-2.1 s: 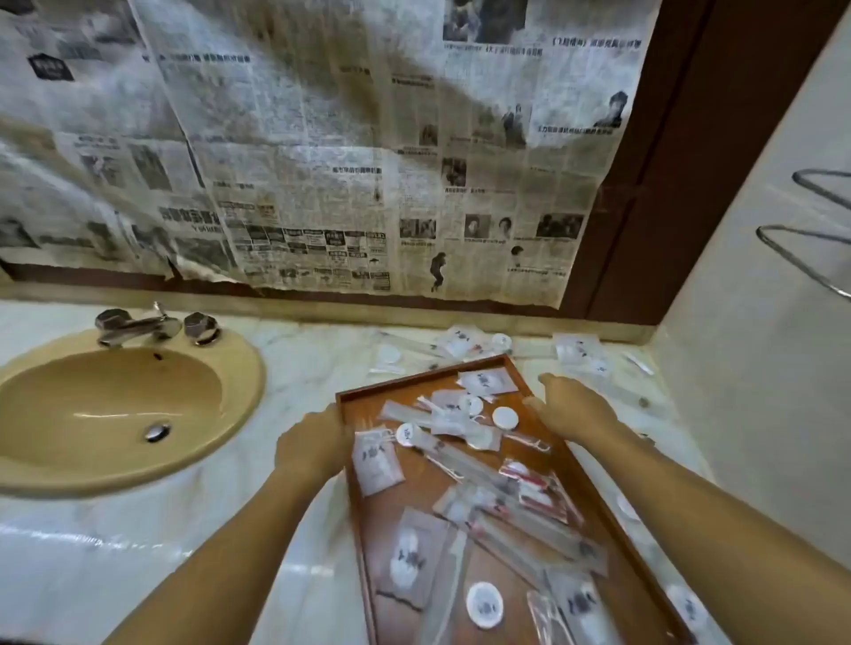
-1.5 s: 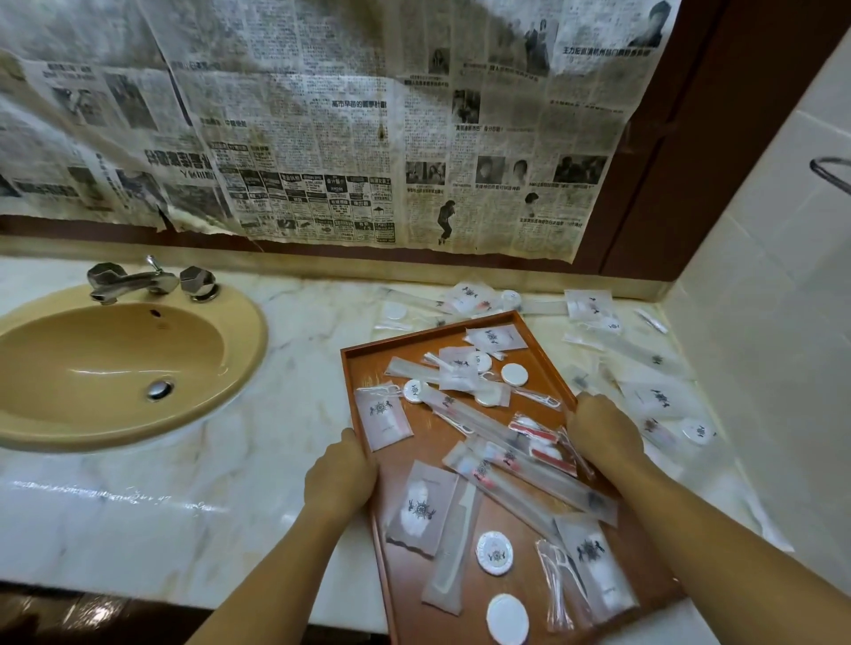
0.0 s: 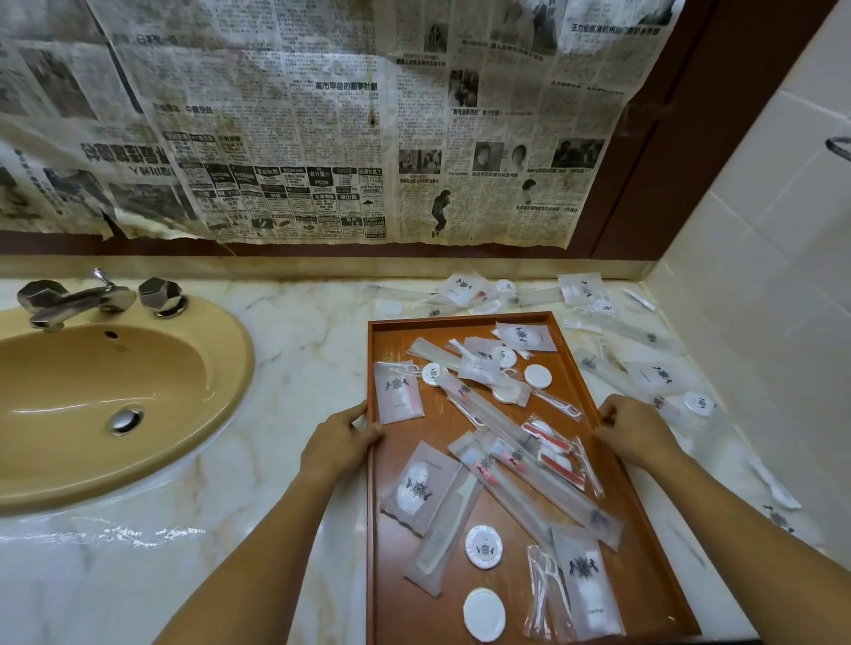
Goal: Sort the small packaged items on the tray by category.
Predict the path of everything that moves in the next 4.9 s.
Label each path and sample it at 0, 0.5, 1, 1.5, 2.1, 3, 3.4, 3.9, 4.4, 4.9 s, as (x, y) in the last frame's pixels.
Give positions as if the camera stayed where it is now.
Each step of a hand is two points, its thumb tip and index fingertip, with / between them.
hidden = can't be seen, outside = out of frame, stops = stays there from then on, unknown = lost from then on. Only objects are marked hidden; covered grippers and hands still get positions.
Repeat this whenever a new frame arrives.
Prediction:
brown wooden tray: (499, 468) (493, 466) (491, 465) (492, 465) (485, 450) stops
wrapped white floss pick: (398, 368) (398, 368) (398, 368) (398, 368) (407, 343) (456, 371) (477, 383) (479, 388) (475, 375) (465, 369)
white floss pick in clear wrapper: (557, 403) (557, 403) (557, 403) (557, 403) (557, 403) (520, 369) (509, 365) (498, 362) (499, 359) (545, 387)
left hand: (384, 417)/(371, 394) (378, 407)/(370, 388) (378, 404)/(369, 387) (378, 403)/(370, 387) (384, 350)/(392, 343) (426, 361)/(426, 362) (462, 393)/(469, 389) (468, 399)/(469, 397) (467, 387)/(464, 396) (443, 385)/(461, 388)
right hand: (598, 428)/(601, 425) (595, 434)/(599, 427) (591, 427)/(596, 423) (591, 423)/(597, 420) (554, 376)/(560, 362) (541, 366)/(535, 348) (516, 362)/(510, 359) (510, 358)/(493, 362) (507, 364)/(504, 369) (557, 365)/(553, 366)

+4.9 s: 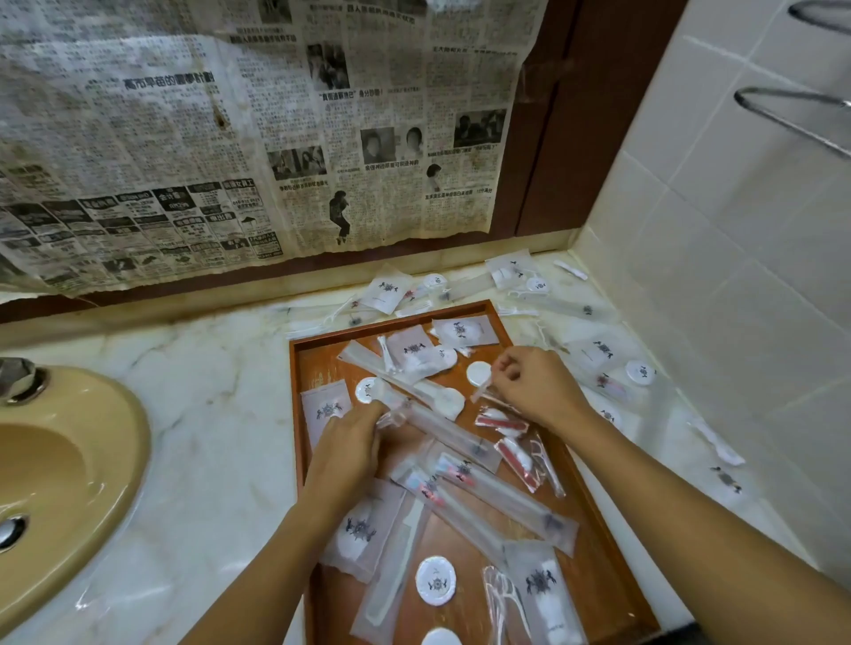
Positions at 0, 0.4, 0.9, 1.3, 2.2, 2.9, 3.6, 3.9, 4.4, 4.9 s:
wrapped white floss pick: (388, 419) (379, 450) (385, 448) (383, 447) hidden hidden hidden hidden hidden hidden
white floss pick in clear wrapper: (489, 394) (503, 405) (503, 405) (503, 405) (506, 405) (513, 401) (474, 423) hidden hidden hidden
bunch of wrapped floss picks: (501, 602) (501, 602) (501, 602) (501, 602) (501, 602) (501, 602) (501, 602) (501, 602) (501, 602) (495, 574)
small bundle of clear floss packets: hidden (544, 446) (543, 446) (545, 448) (566, 424) (589, 430) (542, 500) (528, 571) (543, 578) (577, 561)
left hand: (377, 421)/(398, 421) (368, 451)/(382, 465) (370, 454)/(379, 465) (372, 452)/(376, 464) (481, 392)/(482, 389) (508, 400)/(514, 382) (464, 428)/(462, 445) (445, 492)/(443, 509) (446, 547)/(452, 555) (522, 612)/(488, 608)
right hand: (497, 373)/(493, 375) (548, 431)/(545, 423) (530, 448)/(549, 453) (546, 463)/(556, 460) (573, 408)/(567, 424) (578, 429)/(569, 433) (531, 507)/(532, 524) (495, 581)/(505, 587) (507, 597)/(525, 614) (571, 566)/(562, 566)

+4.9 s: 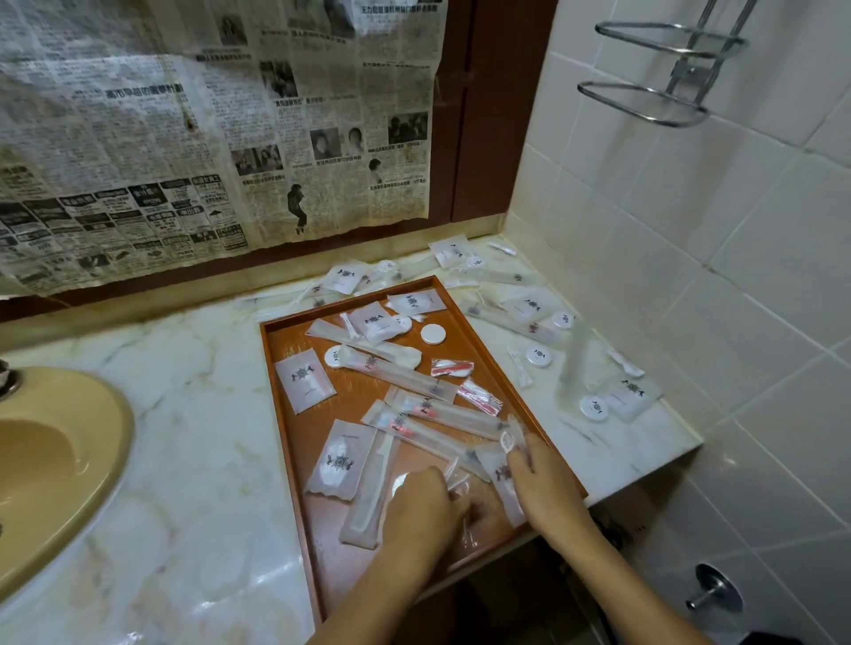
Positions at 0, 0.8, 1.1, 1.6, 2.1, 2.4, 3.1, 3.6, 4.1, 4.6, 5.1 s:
bunch of wrapped floss picks: (459, 485) (419, 427) (360, 375) (323, 335) (345, 342) (360, 351) (284, 368) (246, 395) (232, 391) (247, 383) (256, 388)
small bundle of clear floss packets: (513, 438) (479, 396) (446, 359) (415, 295) (393, 325) (399, 330) (320, 309) (291, 334) (288, 336) (282, 320) (286, 326)
comb in long frosted sleeve: (363, 343) (363, 343) (363, 343) (364, 329) (379, 306) (378, 286) (378, 286) hidden hidden hidden hidden
toothbrush in frosted sleeve: (398, 375) (398, 375) (398, 375) (399, 376) (419, 392) (428, 401) stops
left hand: (478, 491)/(452, 494) (417, 431)/(410, 455) (358, 371)/(373, 399) (327, 326)/(321, 317) (349, 328)/(356, 327) (363, 339)/(376, 331) (294, 353)/(309, 370) (260, 384)/(250, 383) (243, 377)/(241, 387) (252, 369)/(254, 370) (257, 372)/(258, 374)
right hand: (509, 442)/(503, 443) (479, 408)/(468, 412) (446, 366)/(437, 372) (419, 300)/(418, 311) (408, 317)/(401, 316) (415, 320)/(414, 332) (317, 307)/(311, 312) (300, 325)/(290, 326) (299, 332)/(283, 326) (292, 304)/(301, 314) (294, 314)/(297, 318)

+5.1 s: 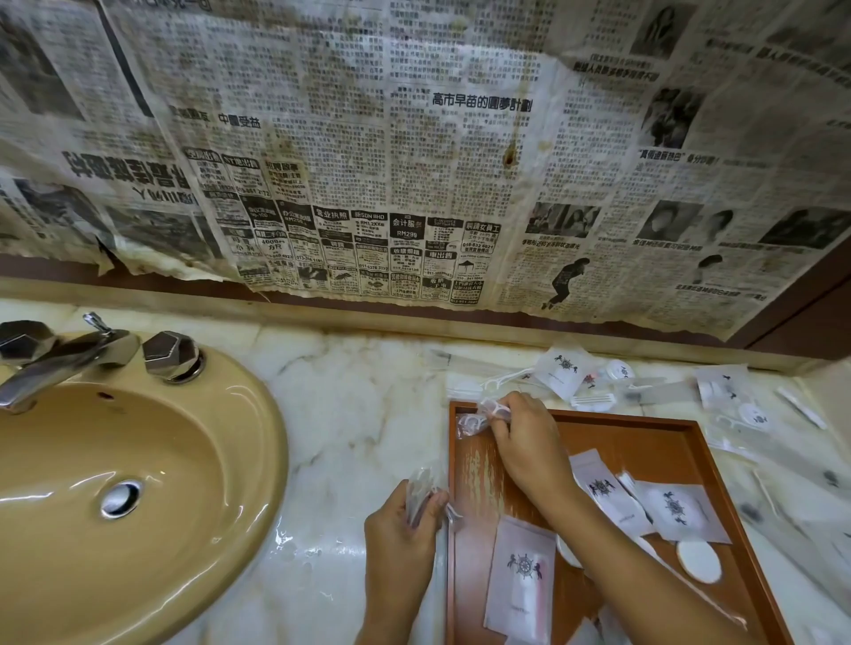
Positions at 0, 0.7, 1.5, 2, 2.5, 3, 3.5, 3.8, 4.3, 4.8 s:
bunch of wrapped floss picks: (425, 496) (430, 498) (433, 497) (431, 495) (430, 494) (428, 456) (457, 437) (423, 455) (436, 454) (434, 456)
left hand: (440, 493)/(442, 500) (446, 494)/(441, 498) (446, 492)/(443, 506) (446, 490)/(438, 510) (444, 487)/(435, 504) (445, 444)/(447, 456) (481, 435)/(489, 442) (440, 446)/(441, 454) (431, 455)/(438, 469) (436, 455)/(434, 465)
right hand: (497, 410)/(499, 417) (487, 423)/(498, 412) (496, 404)/(487, 407) (481, 416)/(483, 416) (483, 418)/(483, 422) (485, 405)/(478, 412) (498, 439)/(496, 462) (523, 411)/(519, 414) (500, 413)/(495, 419) (499, 412)/(504, 417)

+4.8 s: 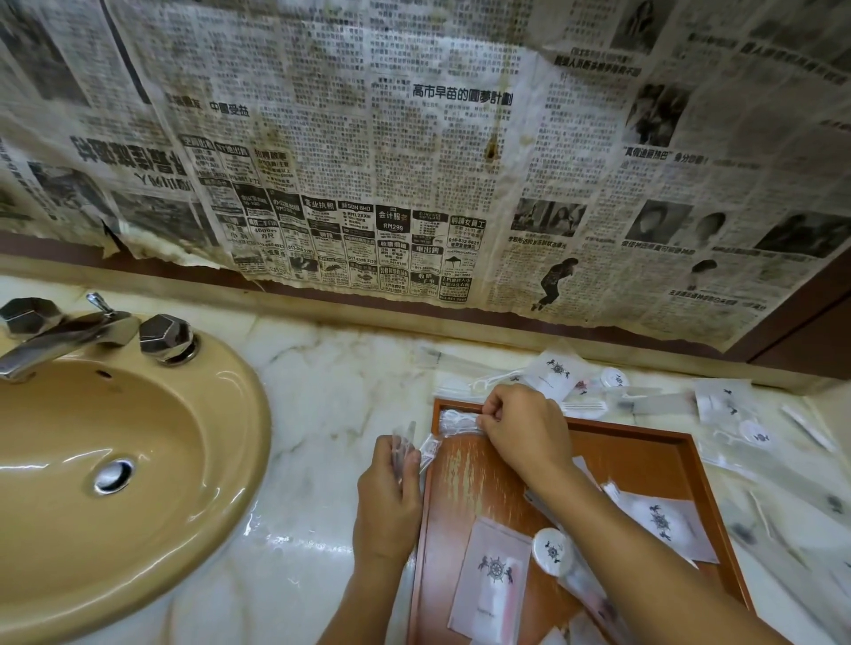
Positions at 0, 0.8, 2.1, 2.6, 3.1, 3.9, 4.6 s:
bunch of wrapped floss picks: (411, 451) (386, 449) hidden (386, 454) (412, 449) (424, 428) (414, 430)
left hand: (414, 450)/(409, 460) (407, 443)/(400, 457) (389, 411)/(385, 444) (377, 453)/(374, 465) (414, 434)/(393, 461) (426, 427)/(424, 451) (414, 425)/(410, 447)
right hand: (482, 412)/(487, 417) (481, 412)/(478, 419) (483, 413)/(479, 412) (462, 429)/(458, 422) (463, 413)/(457, 403) (477, 439)/(473, 435) (469, 464)/(465, 455)

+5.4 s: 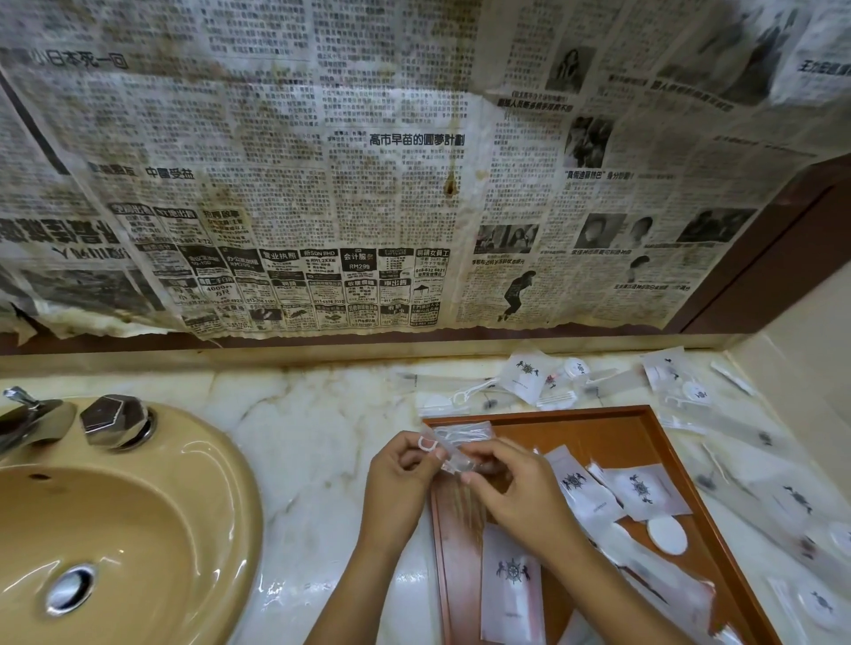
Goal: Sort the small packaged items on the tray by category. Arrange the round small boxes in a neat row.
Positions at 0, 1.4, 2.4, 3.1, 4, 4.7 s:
bunch of wrapped floss picks: (447, 453) (463, 462) stops
round white box with logo: hidden hidden (574, 547) hidden hidden (629, 547)
plain round white box: (668, 535) (668, 535) (669, 539) (663, 531) (673, 533) (712, 520)
frosted sachet with logo: (580, 485) (580, 485) (580, 485) (602, 482) (655, 493) (655, 493)
left hand: (441, 453)/(437, 458) (436, 487)/(449, 460) (561, 502)/(555, 478) (567, 495)/(560, 458) (595, 527)/(600, 530) (644, 566)/(620, 513)
right hand: (465, 474)/(460, 453) (493, 473)/(486, 464) (671, 563)/(657, 529) (669, 519)/(654, 495) (675, 537)/(657, 500) (715, 539)/(712, 504)

